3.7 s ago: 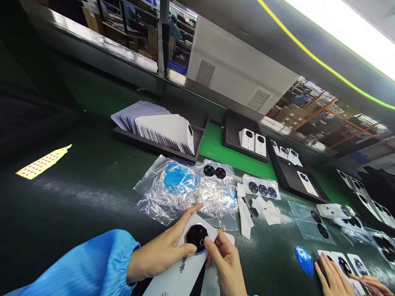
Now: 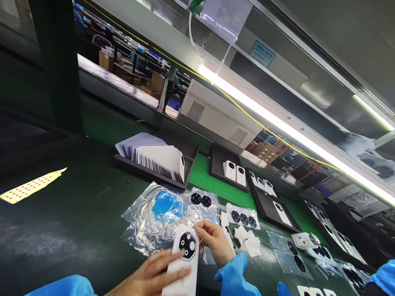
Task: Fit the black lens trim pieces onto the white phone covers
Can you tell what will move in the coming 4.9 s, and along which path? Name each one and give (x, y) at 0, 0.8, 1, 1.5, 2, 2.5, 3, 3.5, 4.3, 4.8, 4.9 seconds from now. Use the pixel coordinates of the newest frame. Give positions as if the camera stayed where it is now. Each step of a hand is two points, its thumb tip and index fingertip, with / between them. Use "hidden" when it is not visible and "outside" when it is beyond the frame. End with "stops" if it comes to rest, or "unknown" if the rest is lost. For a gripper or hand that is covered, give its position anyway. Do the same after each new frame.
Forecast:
white phone cover: (182, 265) (162, 256) (161, 255) (161, 255) (161, 257) (176, 250) (177, 246) stops
black lens trim piece: (196, 198) (196, 197) (197, 196) (195, 197) (203, 200) (214, 219) (213, 221) (212, 221) (206, 222) (199, 221) (198, 221)
right hand: (195, 225)/(193, 232) (193, 194)/(194, 190) (192, 195)/(194, 190) (193, 206)/(191, 193) (200, 206)/(201, 195) (215, 225)/(217, 212) (212, 227)/(215, 215) (212, 226)/(214, 214) (207, 228)/(208, 215) (200, 227)/(201, 215) unknown

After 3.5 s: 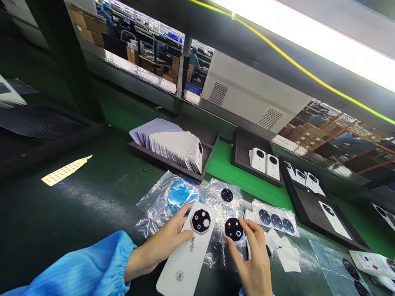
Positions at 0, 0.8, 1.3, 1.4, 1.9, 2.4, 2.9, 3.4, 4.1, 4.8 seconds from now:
white phone cover: (188, 248) (188, 250) (186, 252) (186, 251) (185, 252) (185, 254) (185, 255) (184, 255) (177, 259) (176, 256)
black lens trim piece: (233, 229) (225, 231) (215, 229) (214, 229) (209, 228) (200, 227) (199, 227) (200, 227) (195, 229) (193, 226)
left hand: (200, 234)/(200, 205) (199, 235)/(199, 205) (197, 237)/(198, 205) (197, 237)/(199, 205) (198, 240)/(199, 205) (198, 239)/(198, 205) (198, 240)/(197, 206) (198, 232)/(198, 207) (196, 220)/(195, 209) (197, 215)/(195, 215)
right hand: (233, 234)/(236, 219) (226, 236)/(229, 219) (217, 234)/(219, 218) unknown

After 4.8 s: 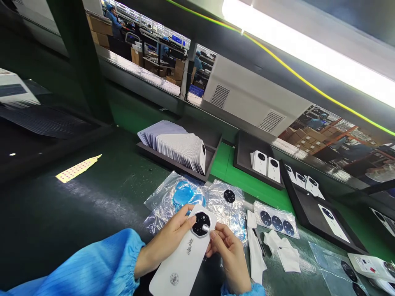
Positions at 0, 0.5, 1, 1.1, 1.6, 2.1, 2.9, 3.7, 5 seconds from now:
white phone cover: (185, 252) (183, 253) (187, 258) (186, 262) (183, 260) (188, 251) (192, 218) (207, 152) (202, 157)
black lens trim piece: (201, 224) (199, 225) (203, 233) (199, 237) (194, 234) (200, 224) (187, 196) hidden hidden
left hand: (204, 214)/(200, 214) (203, 232)/(202, 214) (205, 225)/(204, 217) (206, 222)/(200, 226) (202, 214)/(192, 221) (200, 233)/(199, 219) (190, 195)/(184, 196) (202, 263)/(205, 270) (201, 295)/(208, 278)
right hand: (211, 228)/(204, 223) (210, 231)/(204, 228) (211, 228)/(208, 237) (210, 228)/(208, 240) (203, 228)/(197, 232) (204, 229)/(199, 237) (169, 258)/(187, 227) (202, 143)/(204, 142) (226, 192)/(228, 188)

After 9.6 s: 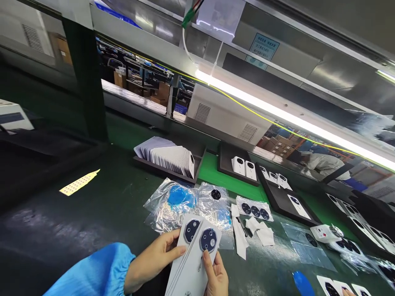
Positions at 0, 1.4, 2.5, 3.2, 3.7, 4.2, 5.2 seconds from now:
white phone cover: (182, 255) (147, 268) stops
white phone cover: hidden (178, 288) (175, 285) (176, 281) (178, 269) stops
white phone cover: hidden (203, 293) (203, 284) stops
white phone cover: (199, 263) (222, 290) outside outside (232, 281) stops
clear plastic bag with blue films: (172, 206) (172, 206) (172, 206) (172, 206) (172, 206) (177, 207) (172, 190)
left hand: (192, 245)/(199, 244) outside/(184, 294) outside outside (170, 201)/(168, 194) (176, 181)/(175, 180) (171, 167)/(167, 170)
right hand: (205, 251)/(200, 243) (225, 266)/(222, 263) (244, 282)/(241, 288) outside/(221, 295) (222, 271)/(218, 253) (219, 196)/(221, 192) (216, 196)/(218, 191)

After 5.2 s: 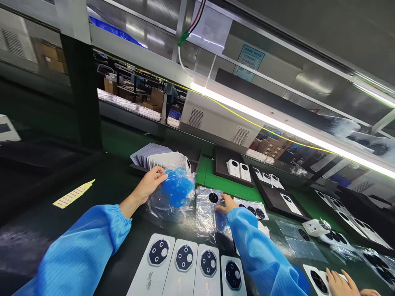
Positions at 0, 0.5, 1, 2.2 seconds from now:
clear plastic bag with blue films: (173, 195) (185, 202) (185, 193) outside
left hand: (170, 173)/(165, 176) (178, 182)/(178, 180) (192, 192)/(187, 184) outside
right hand: (214, 199)/(215, 194) (192, 201)/(193, 199) (181, 212)/(178, 201) unknown

